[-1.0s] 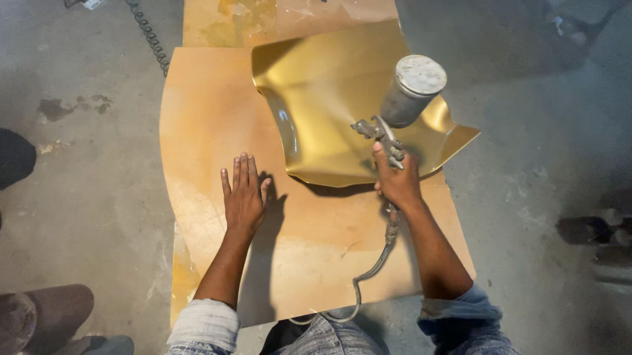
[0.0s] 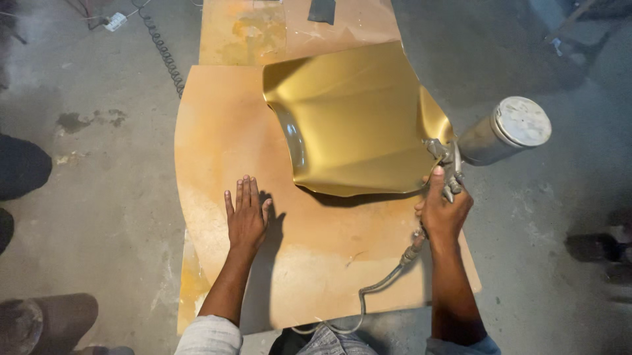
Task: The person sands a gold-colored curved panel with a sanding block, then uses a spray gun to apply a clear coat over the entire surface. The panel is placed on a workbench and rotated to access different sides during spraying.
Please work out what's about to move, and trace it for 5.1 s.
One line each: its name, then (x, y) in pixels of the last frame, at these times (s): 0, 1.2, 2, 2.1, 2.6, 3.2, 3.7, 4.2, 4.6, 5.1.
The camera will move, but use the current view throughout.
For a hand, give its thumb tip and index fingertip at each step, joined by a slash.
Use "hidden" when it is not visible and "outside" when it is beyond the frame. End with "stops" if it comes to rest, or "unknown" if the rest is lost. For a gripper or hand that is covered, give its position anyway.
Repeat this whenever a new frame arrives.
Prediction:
silver spray gun with paint cup: (460, 154) (23, 346) (39, 46) (67, 1) (331, 39) (436, 112) (431, 150) (329, 38) (319, 100) (259, 199)
left hand: (270, 196)/(252, 172) (82, 292)/(61, 262) (109, 142)/(97, 111) (130, 131)/(121, 100) (168, 79)/(171, 53) (206, 77)/(212, 55) (210, 77)/(216, 57) (190, 73)/(194, 52) (181, 76)/(185, 54) (175, 90)/(182, 67)
right hand: (435, 169)/(427, 180) outside outside/(38, 54) (19, 18)/(78, 16) outside/(333, 9) (425, 101)/(418, 126) (417, 138)/(407, 162) (315, 38)/(312, 66) (304, 96)/(301, 122) (244, 186)/(241, 212)

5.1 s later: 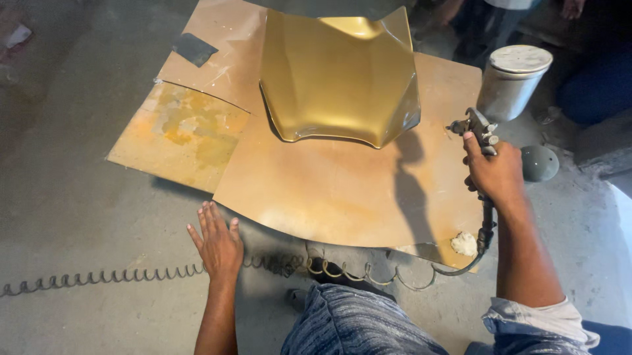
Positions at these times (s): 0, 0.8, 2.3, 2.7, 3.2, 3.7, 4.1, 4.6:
silver spray gun with paint cup: (482, 124) (381, 132) (211, 114) (220, 120) (227, 123) (221, 123) (217, 126) (217, 126)
left hand: (235, 221)/(210, 204) (219, 244)/(192, 231) (192, 189)/(156, 170) (169, 174)/(143, 150) (171, 177)/(149, 152) (166, 185)/(139, 164) (79, 264)/(25, 263) outside
right hand: (463, 134)/(465, 152) (370, 146)/(374, 162) (177, 113)/(184, 126) (177, 105)/(182, 123) (180, 133)/(191, 131) (179, 143)/(206, 124) (169, 169)/(186, 138) outside

